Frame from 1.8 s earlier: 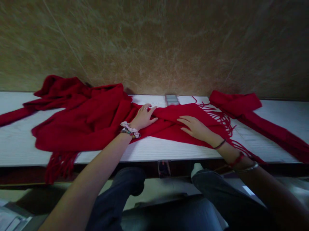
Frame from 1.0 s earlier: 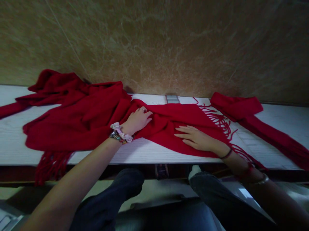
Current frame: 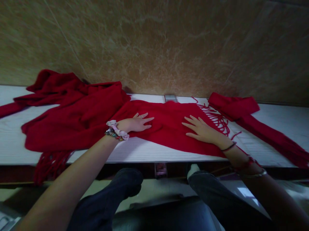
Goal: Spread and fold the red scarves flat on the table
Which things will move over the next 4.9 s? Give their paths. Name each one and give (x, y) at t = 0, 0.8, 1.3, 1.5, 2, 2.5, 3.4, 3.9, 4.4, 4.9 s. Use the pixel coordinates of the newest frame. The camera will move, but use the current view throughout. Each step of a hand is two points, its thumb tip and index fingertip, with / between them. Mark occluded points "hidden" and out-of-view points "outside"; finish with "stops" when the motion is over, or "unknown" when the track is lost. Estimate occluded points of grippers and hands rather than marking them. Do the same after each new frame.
red fringed scarf: (159, 123) (157, 126) (158, 127) (157, 126) (159, 126) (159, 129) (162, 132) (163, 131) (159, 130) (159, 130)
left hand: (150, 126)/(154, 119) (147, 124)/(150, 118) (151, 135)/(153, 123) (151, 131)/(153, 121) (149, 139)/(152, 123) (150, 131)/(150, 119) (161, 118)/(158, 110) (160, 118)/(156, 110) (151, 117)/(148, 108) (151, 116)/(148, 108)
right hand: (186, 134)/(181, 124) (184, 149)/(174, 150) (173, 151)/(163, 141) (173, 150)/(164, 137) (175, 144)/(168, 130) (181, 136)/(178, 125) (191, 123)/(191, 115) (189, 110)/(188, 106) (188, 105)/(189, 102) (195, 105)/(200, 105)

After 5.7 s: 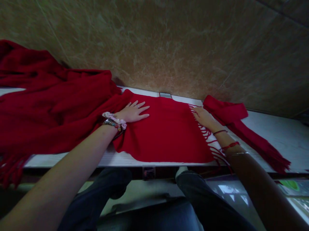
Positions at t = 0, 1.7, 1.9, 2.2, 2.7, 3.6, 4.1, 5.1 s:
red fringed scarf: (154, 129) (152, 128) (152, 128) (151, 129) (151, 129) (154, 138) (150, 142) (151, 141)
right hand: (194, 113)/(191, 110) (187, 110)/(185, 106) unknown

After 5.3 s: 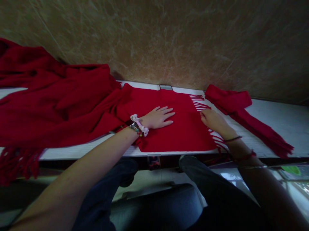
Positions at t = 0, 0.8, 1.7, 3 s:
red fringed scarf: (154, 135) (150, 107) (149, 105) (148, 104)
left hand: (173, 122)/(174, 114) (178, 133)/(186, 119) (178, 131)/(185, 120) (176, 123)/(178, 115)
right hand: (203, 117)/(200, 117) (215, 121)/(211, 121) (226, 131)/(222, 132) unknown

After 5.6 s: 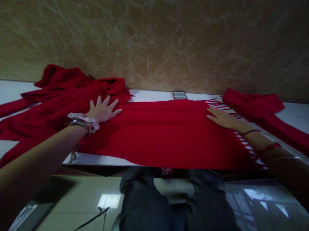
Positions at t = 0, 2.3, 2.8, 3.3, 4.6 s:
red fringed scarf: (150, 132) (132, 131) (131, 131) (120, 136) (108, 134)
right hand: (207, 115)/(205, 108) (166, 132)/(162, 122) (166, 132)/(162, 123) (131, 130)/(127, 117) (123, 149)/(116, 138)

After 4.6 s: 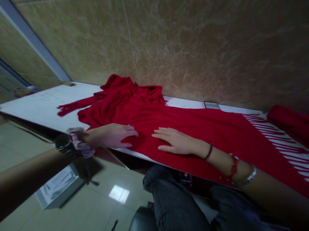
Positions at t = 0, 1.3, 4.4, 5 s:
red fringed scarf: (147, 132) (143, 133) (186, 145) (186, 131)
left hand: (132, 141)/(137, 137) (118, 133)/(130, 130) (168, 140)/(172, 136) (181, 130)/(182, 120)
right hand: (160, 148)/(153, 136) (156, 143)/(150, 136) (271, 158)/(264, 155) (234, 134)/(229, 125)

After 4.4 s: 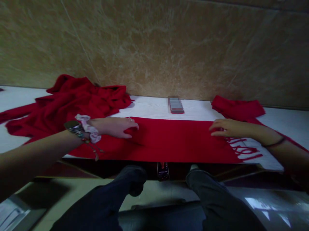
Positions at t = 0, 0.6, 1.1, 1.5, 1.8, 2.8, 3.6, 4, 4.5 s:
red fringed scarf: (150, 139) (154, 127) (157, 127) (163, 129) (160, 127) (156, 129) stops
left hand: (132, 137)/(137, 133) (147, 126)/(149, 117) (148, 126)/(152, 117) (150, 132)/(161, 127) unknown
right hand: (210, 135)/(209, 135) (191, 122)/(188, 116) (194, 121)/(192, 118) (194, 128)/(190, 125) (203, 133)/(192, 131) (209, 124)/(203, 122) (207, 141)/(206, 144) (210, 140)/(196, 135) (217, 140)/(199, 133)

